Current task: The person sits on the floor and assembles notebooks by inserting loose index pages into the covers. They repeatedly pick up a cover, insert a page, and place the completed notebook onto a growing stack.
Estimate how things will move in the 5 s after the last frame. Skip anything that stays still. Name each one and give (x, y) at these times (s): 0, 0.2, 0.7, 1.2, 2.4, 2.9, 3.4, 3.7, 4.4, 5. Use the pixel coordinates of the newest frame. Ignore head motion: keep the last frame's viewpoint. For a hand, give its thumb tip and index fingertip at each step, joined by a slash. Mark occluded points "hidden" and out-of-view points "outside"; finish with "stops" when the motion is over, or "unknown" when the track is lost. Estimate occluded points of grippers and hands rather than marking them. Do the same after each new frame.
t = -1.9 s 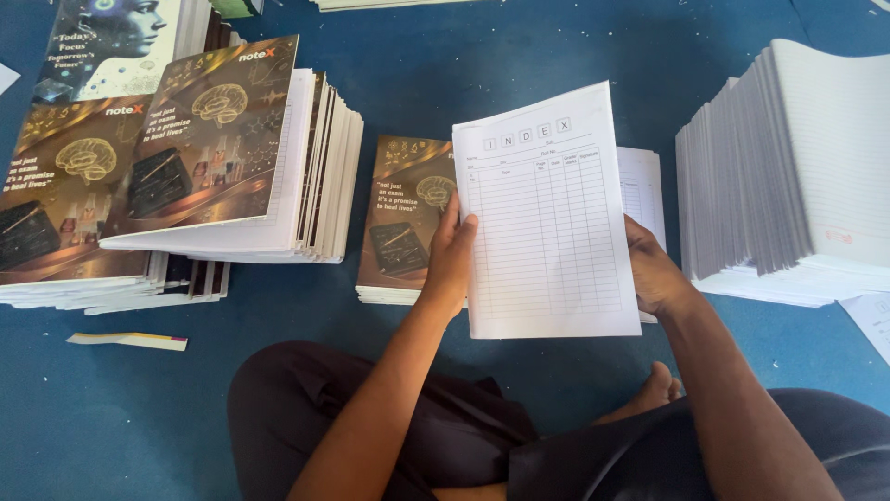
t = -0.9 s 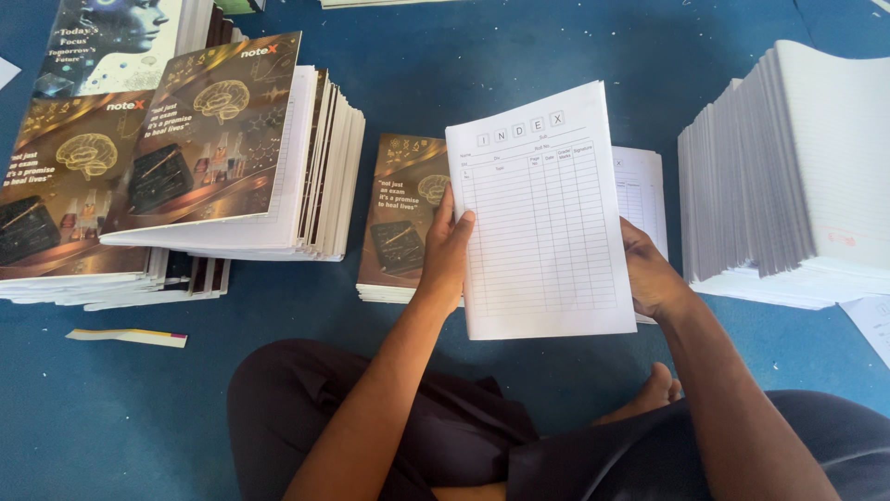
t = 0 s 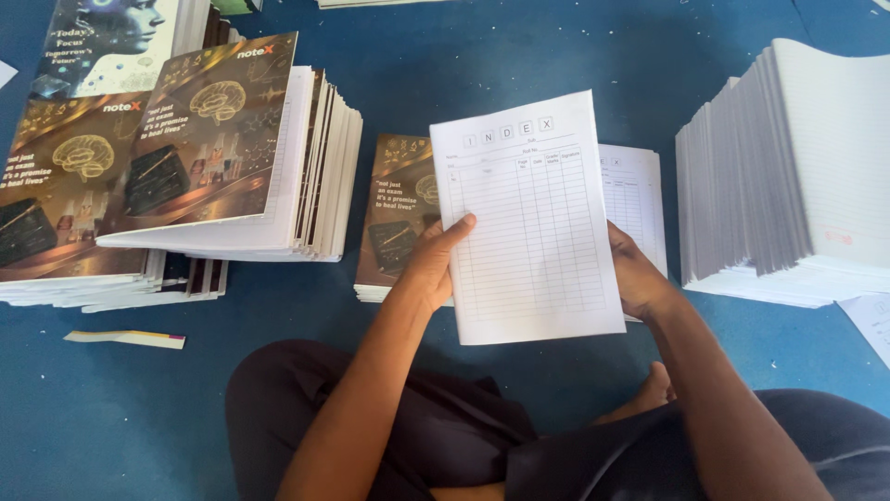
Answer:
page bundle with index sheet: (528, 220) (525, 219) (524, 226) (527, 231) (582, 219) (586, 219) (553, 228) (541, 232) (550, 229) (582, 227)
brown noteX notebook cover: (403, 206) (403, 206) (403, 206) (403, 206) (422, 221) (417, 214) (422, 196) (443, 208) (460, 202) (499, 224)
left hand: (473, 217)/(483, 213) (471, 213)/(482, 205) (469, 214)/(485, 207) (474, 220)/(481, 217) (435, 291)/(443, 276) (424, 248)/(421, 250) (444, 247)/(432, 247) (481, 267)/(463, 261) (432, 242)/(409, 219) (444, 248)/(422, 206)
right hand: (567, 244)/(571, 218) (572, 216)/(567, 220) (612, 205)/(571, 218) (557, 249)/(563, 228) (601, 234)/(607, 214) (607, 232)/(614, 216) (569, 239)/(575, 224) (553, 242)/(555, 229) stops

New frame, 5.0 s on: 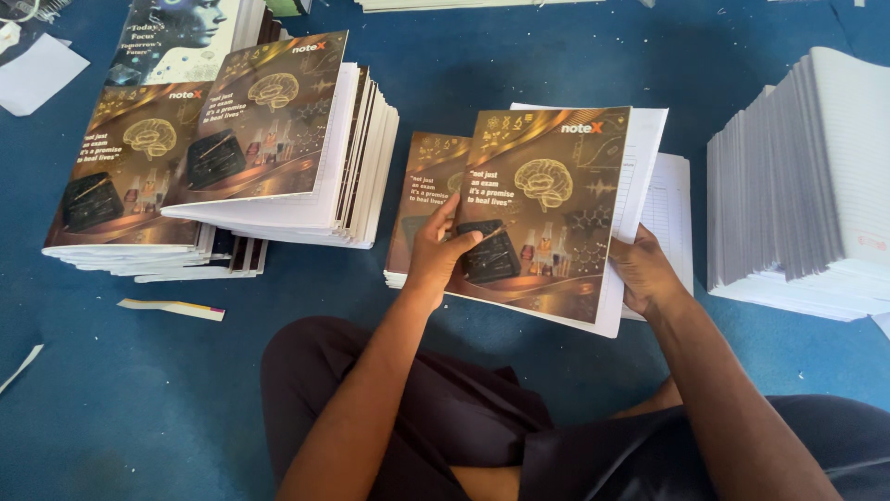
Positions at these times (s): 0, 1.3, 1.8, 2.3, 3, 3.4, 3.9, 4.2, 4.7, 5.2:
brown noteX notebook cover: (537, 213) (556, 218) (556, 211) (556, 218) (536, 212) (529, 212) (508, 204) (508, 147) (274, 70) (226, 102)
left hand: (479, 236)/(459, 195) (493, 246)/(476, 202) (496, 247)/(478, 205) (500, 254)/(488, 201) (486, 247)/(471, 192) (471, 219)/(477, 211) (446, 206)/(458, 207) (407, 198)/(430, 202) (418, 209)/(435, 213) (451, 239)/(446, 234)
right hand: (592, 236)/(592, 220) (593, 248)/(588, 227) (598, 242)/(590, 231) (591, 254)/(592, 234) (609, 216)/(590, 214) (579, 251)/(578, 224) (567, 253)/(560, 235) (560, 207)/(551, 183) (351, 112)/(346, 95) (286, 141)/(282, 132)

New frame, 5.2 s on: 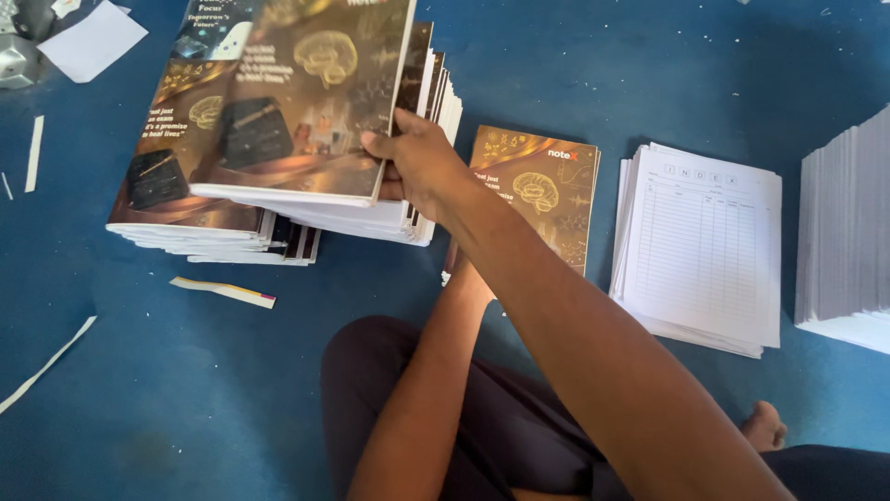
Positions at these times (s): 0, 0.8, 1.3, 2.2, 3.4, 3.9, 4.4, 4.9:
brown noteX notebook cover: (309, 90) (338, 118) (341, 122) (342, 133) (341, 128) (347, 117) (345, 113) (346, 93)
left hand: (510, 239)/(503, 233) (499, 220)/(521, 214) (507, 257)/(502, 238) (322, 141)/(291, 107) (275, 207)/(278, 220) (292, 153)/(315, 146) (283, 164)/(307, 158) (404, 228)/(420, 233)
right hand: (365, 134)/(360, 124) (391, 165)/(418, 154) (391, 176)/(409, 130) (387, 181)/(408, 138) (388, 180)/(407, 132) (396, 166)/(415, 121) (387, 159)/(408, 112) (478, 183)/(509, 146)

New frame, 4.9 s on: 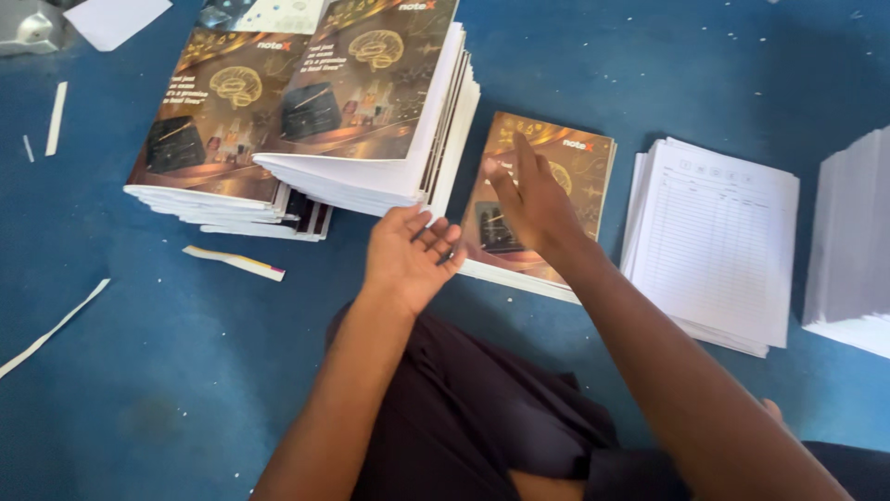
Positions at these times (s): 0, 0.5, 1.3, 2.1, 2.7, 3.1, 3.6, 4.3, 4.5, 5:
folded index sheet: (718, 242) (718, 242) (726, 226) (733, 220) (693, 212) (669, 211) (664, 209) (670, 211) (673, 213) (681, 213)
left hand: (414, 207)/(429, 214) (540, 195)/(550, 198) (653, 306)/(662, 275) (646, 303)/(655, 273) (617, 237)/(598, 225) (573, 231)/(561, 207) (553, 221)/(543, 200) (547, 220)/(534, 195) (550, 219)/(533, 191) (556, 220)/(537, 190)
right hand: (490, 164)/(522, 131) (623, 232)/(649, 203) (689, 297)/(775, 284) (687, 291)/(757, 245) (646, 274)/(673, 214) (660, 283)/(693, 249) (660, 284)/(692, 251) (665, 284)/(699, 251) (694, 260)/(715, 232) (889, 215)/outside

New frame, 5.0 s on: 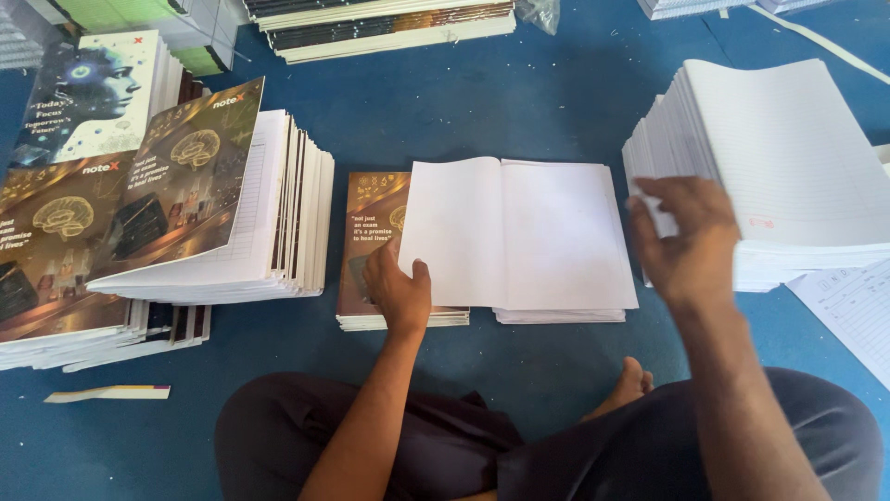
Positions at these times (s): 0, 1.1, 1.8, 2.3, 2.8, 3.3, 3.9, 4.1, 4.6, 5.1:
folded index sheet: (512, 234) (511, 235) (507, 238) (537, 276) (537, 276) (537, 276) (464, 237) (472, 236) (475, 237) (482, 233)
bundle of ruled pages: (786, 150) (783, 141) (594, 107) (536, 196) (530, 211) (533, 150) (569, 179) (583, 192) (569, 209) (570, 216)
left hand: (419, 263)/(395, 241) (418, 262)/(395, 237) (409, 253)/(386, 220) (510, 206)/(529, 155) (495, 195)/(499, 176) (448, 157)/(453, 144) (436, 245)/(397, 238) (429, 279)/(383, 261) (420, 286)/(399, 265) (474, 277)/(450, 267)
right hand: (638, 205)/(640, 189) (761, 189)/(765, 173) (667, 158)/(657, 137) (602, 200)/(585, 183) (602, 187)/(706, 107) (553, 227)/(553, 210) (588, 213)/(596, 197) (607, 219)/(616, 204) (594, 230)/(609, 219) (593, 235)/(610, 226)

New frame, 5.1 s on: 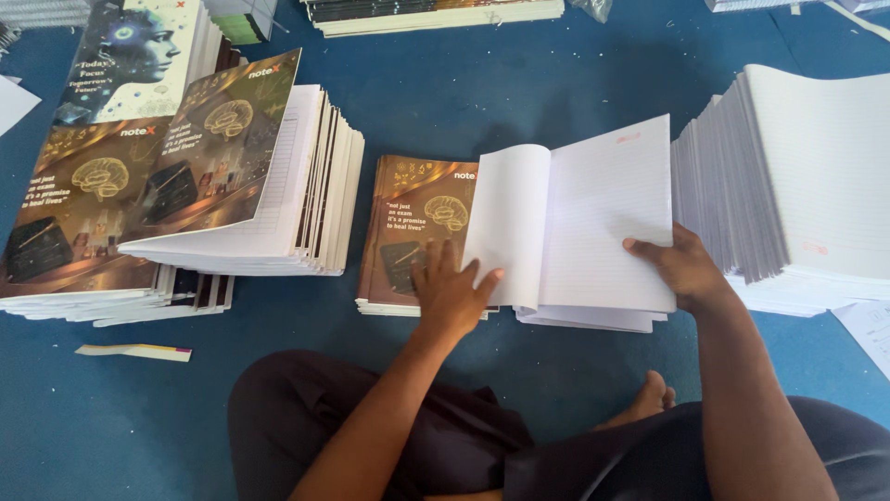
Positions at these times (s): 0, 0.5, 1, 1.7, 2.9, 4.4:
folded index sheet: (515, 230) (532, 233) (541, 235) (579, 234) (591, 220) (575, 213)
bundle of ruled pages: (606, 220) (615, 223) (615, 228) (626, 229) hidden hidden
left hand: (501, 273)/(477, 261) (561, 297)/(547, 256) (532, 253)/(528, 244) (574, 252)/(566, 220) (521, 210)/(524, 189) (499, 191)/(504, 180)
right hand: (628, 242)/(647, 233) (629, 247)/(646, 235) (628, 247)/(651, 238) (627, 248)/(644, 242) (624, 229)/(624, 226) (601, 235)/(622, 225)

